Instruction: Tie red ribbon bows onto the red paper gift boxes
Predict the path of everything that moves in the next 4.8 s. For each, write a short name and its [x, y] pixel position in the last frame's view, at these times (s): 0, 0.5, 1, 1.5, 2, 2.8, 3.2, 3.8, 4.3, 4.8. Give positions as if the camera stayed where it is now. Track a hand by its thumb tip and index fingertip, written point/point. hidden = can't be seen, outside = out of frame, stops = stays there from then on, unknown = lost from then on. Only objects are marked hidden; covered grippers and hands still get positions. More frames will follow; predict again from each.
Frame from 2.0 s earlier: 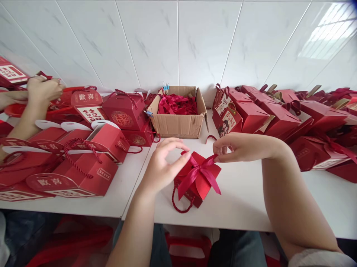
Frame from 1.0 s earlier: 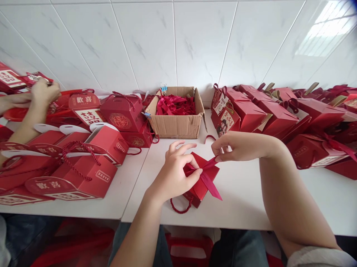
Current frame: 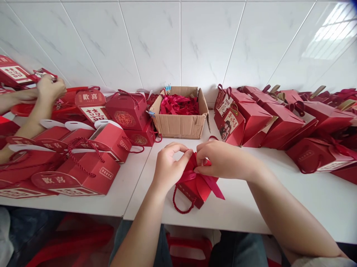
red gift box with ribbon bow: [196, 183] [197, 183] [200, 183] [204, 185] [206, 185] [206, 185] [206, 185] [203, 183] [205, 182] [201, 167]
left hand: [191, 150]/[191, 155] [190, 150]/[190, 155] [190, 150]/[189, 159] [196, 149]/[195, 160] [211, 162]/[199, 153] [208, 171]/[205, 154] [209, 170]/[206, 155] [186, 147]/[181, 141] [195, 188]/[194, 169] [185, 173]/[184, 152]
right hand: [198, 170]/[207, 173] [197, 166]/[204, 168] [219, 170]/[224, 169] [218, 152]/[219, 158] [219, 152]/[220, 157] [220, 153]/[222, 158] [220, 151]/[222, 157] [231, 144]/[229, 149] [231, 171]/[215, 146] [222, 175]/[213, 138]

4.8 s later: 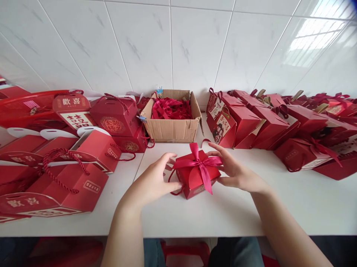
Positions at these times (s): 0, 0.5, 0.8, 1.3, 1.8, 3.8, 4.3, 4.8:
red gift box with ribbon bow: [197, 174] [196, 175] [196, 175] [197, 174] [197, 175] [261, 160] [286, 154] [279, 157]
left hand: [180, 181]/[179, 158] [182, 159]/[176, 168] [181, 160]/[177, 169] [181, 166]/[174, 175] [171, 174]/[165, 181] [178, 179]/[174, 172] [177, 181]/[174, 175] [172, 182]/[167, 184]
right hand: [218, 181]/[208, 143] [222, 150]/[216, 149] [195, 147]/[197, 146] [201, 145]/[209, 148] [201, 158]/[205, 162] [278, 148]/[283, 152] [301, 142]/[312, 149] [234, 107]/[234, 110]

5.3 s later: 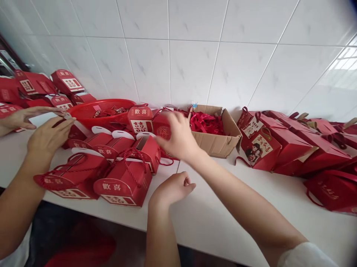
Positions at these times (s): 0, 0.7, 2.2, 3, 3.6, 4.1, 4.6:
red gift box with gold emblem and cord handle: [164, 126] [193, 128] [221, 171] [222, 171] [223, 173] [224, 173] [223, 177]
right hand: [156, 138]/[159, 118] [193, 151]/[201, 103] [223, 163]/[225, 159] [248, 144]/[255, 146] [226, 133]/[223, 128] [209, 132]/[210, 130] [278, 111]/[275, 98]

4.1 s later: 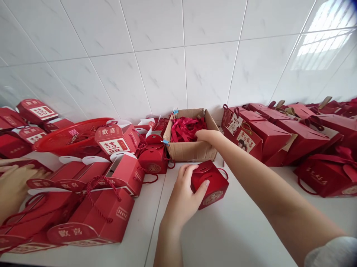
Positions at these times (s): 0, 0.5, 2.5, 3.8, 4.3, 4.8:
red gift box with gold emblem and cord handle: [209, 185] [209, 191] [219, 195] [214, 192] stops
long red satin ribbon: hidden [226, 114] [312, 155] [256, 210] [253, 208] [248, 206]
left hand: [205, 180]/[201, 167] [203, 181]/[199, 169] [219, 195]/[211, 170] [208, 181]/[210, 175] [208, 179]/[210, 177] [204, 176]/[207, 180]
right hand: [192, 139]/[193, 136] [246, 111]/[241, 98] [344, 95]/[314, 107] [227, 173]/[243, 176] [219, 173]/[235, 175] [224, 176]/[233, 178]

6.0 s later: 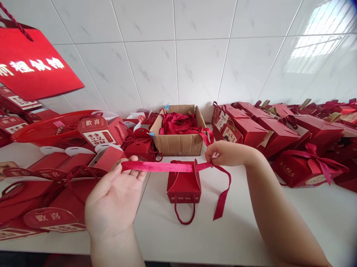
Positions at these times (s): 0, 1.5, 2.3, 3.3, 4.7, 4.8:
red gift box with gold emblem and cord handle: [184, 184] [184, 184] [187, 183] [188, 186] [192, 185] [192, 185]
long red satin ribbon: [180, 167] [188, 190] [189, 167] [218, 169] [164, 172] [164, 172]
left hand: [120, 163]/[122, 161] [180, 190]/[180, 198] [182, 177]/[174, 179] [171, 170]/[170, 182] [47, 187]/[51, 192] [52, 183]/[55, 186]
right hand: [216, 163]/[212, 167] [187, 190]/[187, 192] [187, 158]/[196, 169] [174, 170]/[180, 182] [214, 163]/[230, 167] [217, 160]/[236, 163]

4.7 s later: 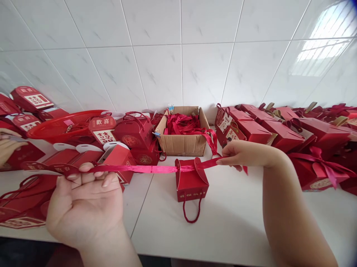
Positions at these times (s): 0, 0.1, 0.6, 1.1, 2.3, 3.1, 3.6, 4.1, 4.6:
long red satin ribbon: [170, 169] [170, 168] [199, 168] [204, 148] [200, 147] [209, 148] [207, 148] [207, 149] [209, 167]
left hand: [68, 177]/[72, 182] [72, 174]/[74, 177] [165, 105]/[163, 93] [196, 103]/[194, 95] [201, 106]/[206, 87] [209, 112]/[210, 85] [210, 115]/[210, 86] [207, 117]/[211, 85] [207, 112]/[210, 97]
right hand: [218, 162]/[233, 167] [221, 159]/[239, 163] [253, 118]/[250, 134] [280, 92]/[254, 111] [249, 111]/[241, 87] [260, 105]/[250, 81] [260, 102]/[248, 82] [258, 105]/[250, 82] [243, 109]/[250, 84]

